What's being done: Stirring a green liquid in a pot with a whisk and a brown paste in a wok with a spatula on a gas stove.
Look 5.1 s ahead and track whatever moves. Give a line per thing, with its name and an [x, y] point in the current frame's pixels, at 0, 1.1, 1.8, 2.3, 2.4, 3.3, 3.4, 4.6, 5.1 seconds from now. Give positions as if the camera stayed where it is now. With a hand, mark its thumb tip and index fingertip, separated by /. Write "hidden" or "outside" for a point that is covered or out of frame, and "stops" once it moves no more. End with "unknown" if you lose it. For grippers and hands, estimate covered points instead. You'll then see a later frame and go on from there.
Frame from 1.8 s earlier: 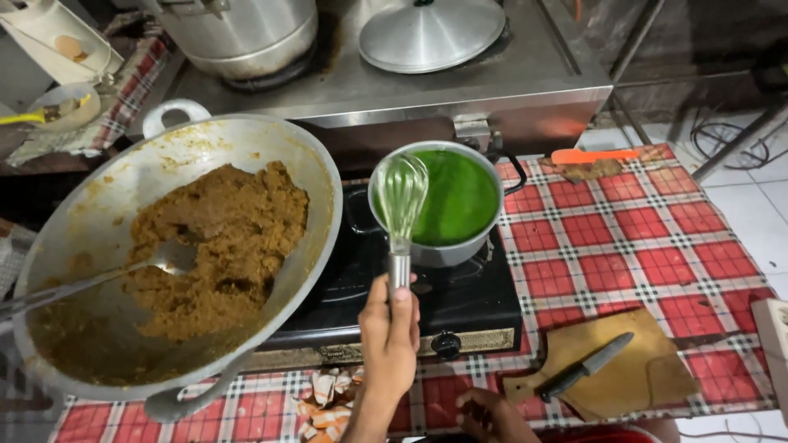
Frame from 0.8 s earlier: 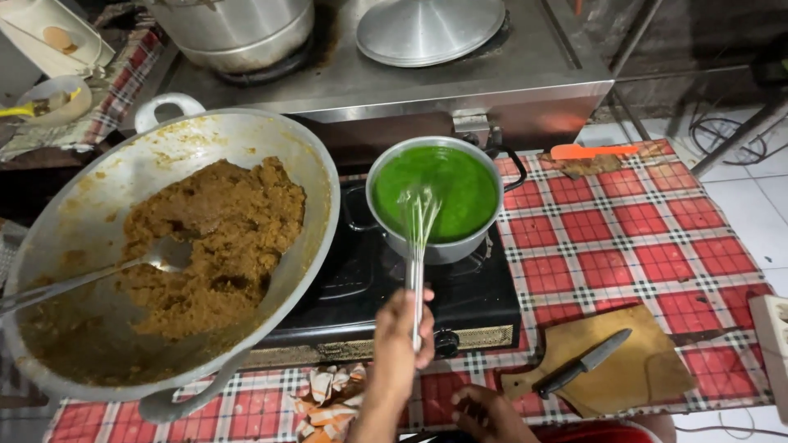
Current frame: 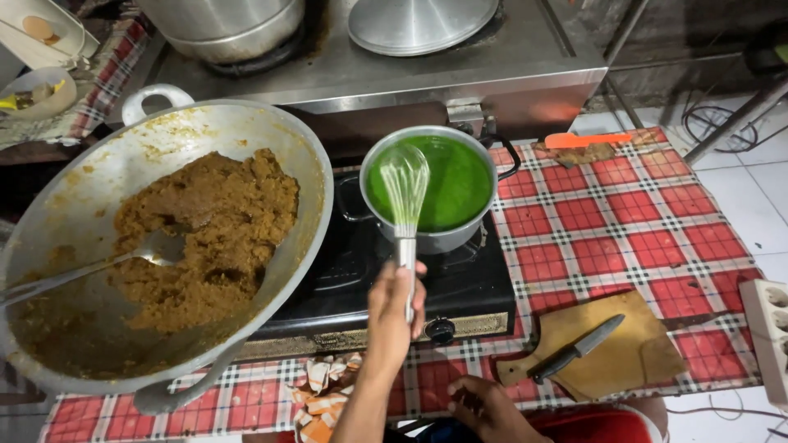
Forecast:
metal balloon whisk: [405, 226] [415, 232] [411, 233] [429, 237] [436, 248] [500, 292] [499, 292] [415, 285] [395, 215]
left hand: [402, 272]/[426, 272] [409, 268]/[432, 277] [405, 267]/[429, 278] [421, 271]/[442, 280] [429, 281]/[450, 292] [489, 330]/[497, 318] [487, 327]/[496, 320] [411, 327]/[422, 325] [378, 243]/[369, 227]
right hand: [447, 404]/[446, 402] [446, 407]/[446, 402] [446, 411]/[446, 408] [448, 407]/[449, 402] [446, 413]/[446, 409] [448, 415]/[444, 411] [448, 415]/[445, 411] [437, 440]/[427, 429] outside

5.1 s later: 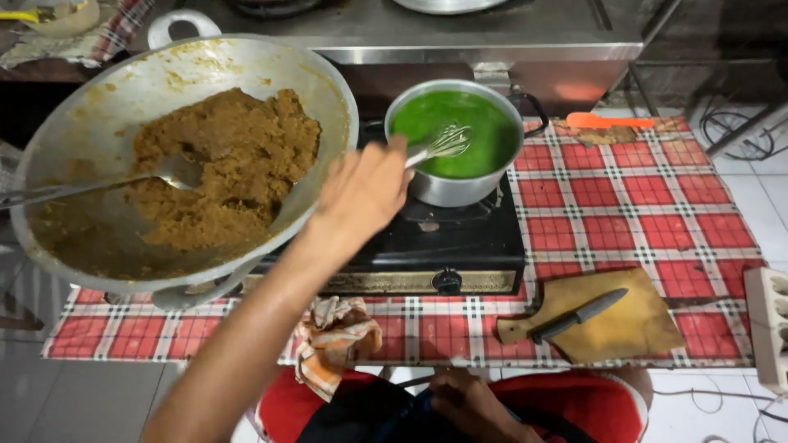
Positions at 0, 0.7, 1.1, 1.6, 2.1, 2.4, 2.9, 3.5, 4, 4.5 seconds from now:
metal balloon whisk: [425, 150] [430, 134] [420, 119] [420, 126] [417, 125] [415, 124] [413, 129] [414, 122] [434, 120] [433, 137]
left hand: [404, 176]/[396, 161] [415, 142]/[407, 141] [411, 130]/[395, 124] [409, 137]/[396, 128] [404, 134]/[393, 129] [401, 134]/[391, 127] [399, 141]/[389, 136] [406, 133]/[393, 127] [419, 123]/[417, 113] [414, 162]/[418, 166]
right hand: [434, 401]/[430, 390] [446, 407]/[443, 400] [450, 385]/[452, 384] [451, 301]/[452, 281] [448, 302]/[450, 289] [447, 300]/[447, 285] [443, 298]/[452, 287] [449, 299]/[454, 293] [437, 386]/[435, 372] [443, 401]/[449, 393]

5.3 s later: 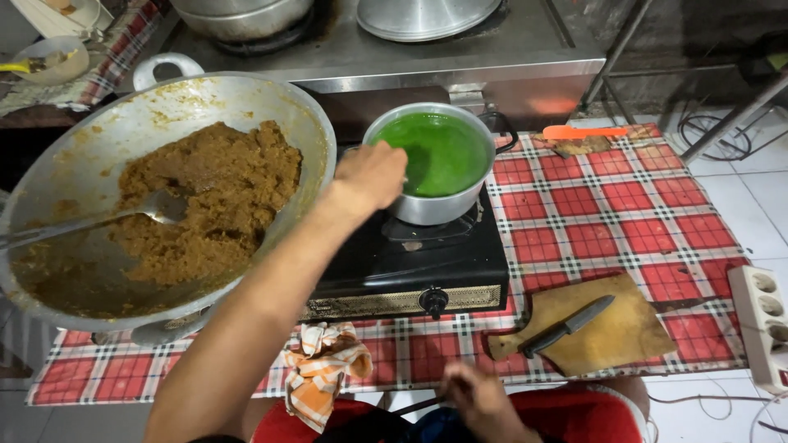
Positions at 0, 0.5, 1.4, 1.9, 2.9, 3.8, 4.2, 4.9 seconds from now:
metal balloon whisk: [406, 182] [388, 142] [384, 151] [377, 138] [381, 144] [394, 152] [397, 154] [393, 163]
left hand: [385, 181]/[387, 190] [376, 149]/[362, 146] [372, 157]/[365, 158] [366, 145]/[359, 149] [375, 149]/[364, 149] [380, 158]/[379, 152] [378, 157]/[382, 154] [366, 155]/[378, 157]
right hand: [448, 388]/[438, 390] [428, 311]/[431, 296] [422, 322]/[440, 326] [429, 315]/[440, 337] [427, 308]/[435, 336] [450, 304]/[453, 303] [451, 304]/[457, 308] [449, 307]/[461, 314]

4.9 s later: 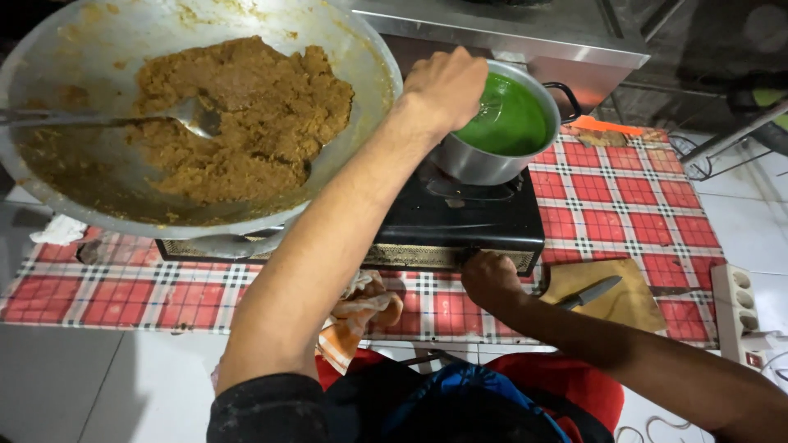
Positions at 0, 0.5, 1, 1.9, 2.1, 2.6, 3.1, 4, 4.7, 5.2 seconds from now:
metal balloon whisk: [481, 108] [482, 108] [485, 119] [493, 133] [487, 128] [481, 126] [477, 120] [468, 89] stops
left hand: [455, 94]/[464, 99] [447, 96]/[469, 97] [459, 105]/[466, 108] [469, 124]/[470, 122] [465, 126]/[467, 115] [462, 125]/[461, 118] [455, 112]/[461, 106] [457, 93]/[445, 92] [464, 98]/[449, 99] [466, 92]/[447, 96]
right hand: [480, 268]/[491, 277] [479, 278]/[481, 271] [477, 274]/[480, 273] [486, 275]/[482, 263] [478, 260]/[478, 257] [491, 266]/[487, 262] [471, 256]/[476, 259] [481, 268]/[477, 260] [471, 274]/[468, 270] [482, 256]/[481, 246]

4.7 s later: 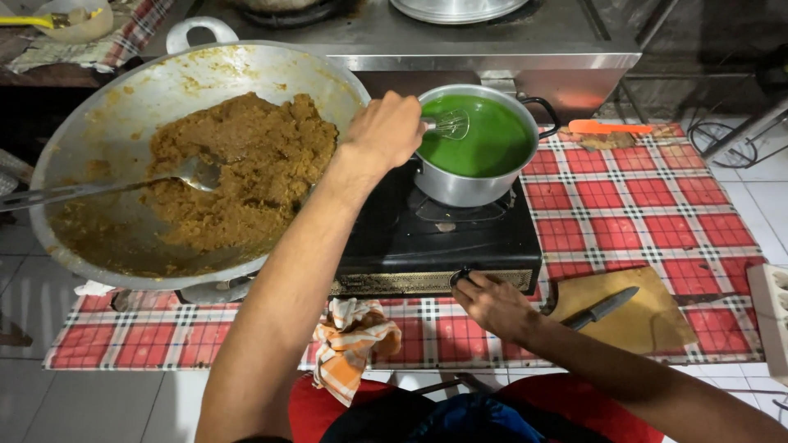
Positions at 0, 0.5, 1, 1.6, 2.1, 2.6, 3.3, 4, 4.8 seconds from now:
metal balloon whisk: [431, 126] [430, 123] [471, 144] [493, 121] [509, 114] [519, 131] [499, 127] [511, 151] [483, 126]
left hand: [423, 134]/[412, 135] [424, 128]/[412, 132] [495, 145]/[513, 149] [545, 140]/[539, 136] [537, 226]/[544, 227] [535, 229]/[545, 231] [527, 270]/[531, 276] [525, 280]/[531, 280] [525, 286]/[530, 290]
right hand: [461, 301]/[458, 296] [464, 282]/[463, 273] [477, 149]/[483, 162] [495, 147]/[520, 162] [539, 118]/[552, 127] [545, 126]/[568, 137] [515, 128]/[518, 130] [525, 152]/[526, 149] [492, 124]/[484, 126]

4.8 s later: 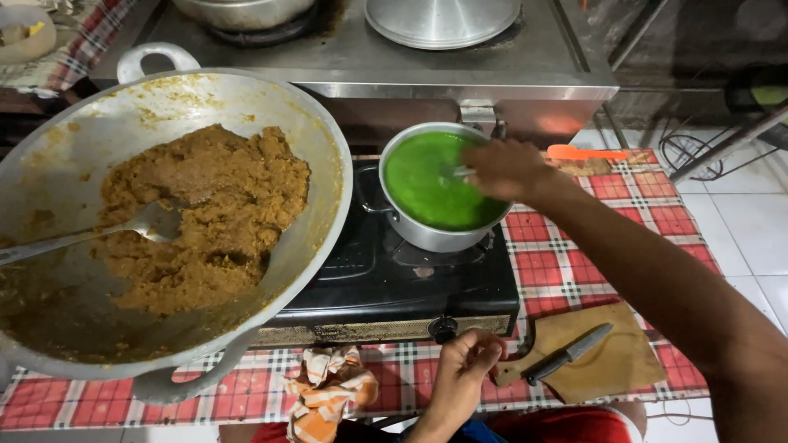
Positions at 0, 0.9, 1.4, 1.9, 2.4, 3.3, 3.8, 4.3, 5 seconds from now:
metal balloon whisk: [461, 174] [450, 190] [481, 172] [466, 195] [491, 175] [505, 163] [501, 171] [484, 186] [491, 169]
left hand: [502, 346]/[506, 349] [507, 353]/[509, 357] [513, 356]/[515, 361] [510, 356]/[514, 360] [516, 366]/[521, 368] [525, 374]/[526, 374] [520, 374]/[522, 374] [520, 374]/[522, 373] [491, 351]/[496, 354]
right hand: [469, 174]/[461, 172] [460, 196]/[454, 186] [486, 170]/[497, 176] [483, 201]/[474, 185] [515, 181]/[505, 172] [533, 196]/[527, 169] [525, 192]/[523, 171] [507, 208]/[504, 186] [512, 186]/[516, 168]

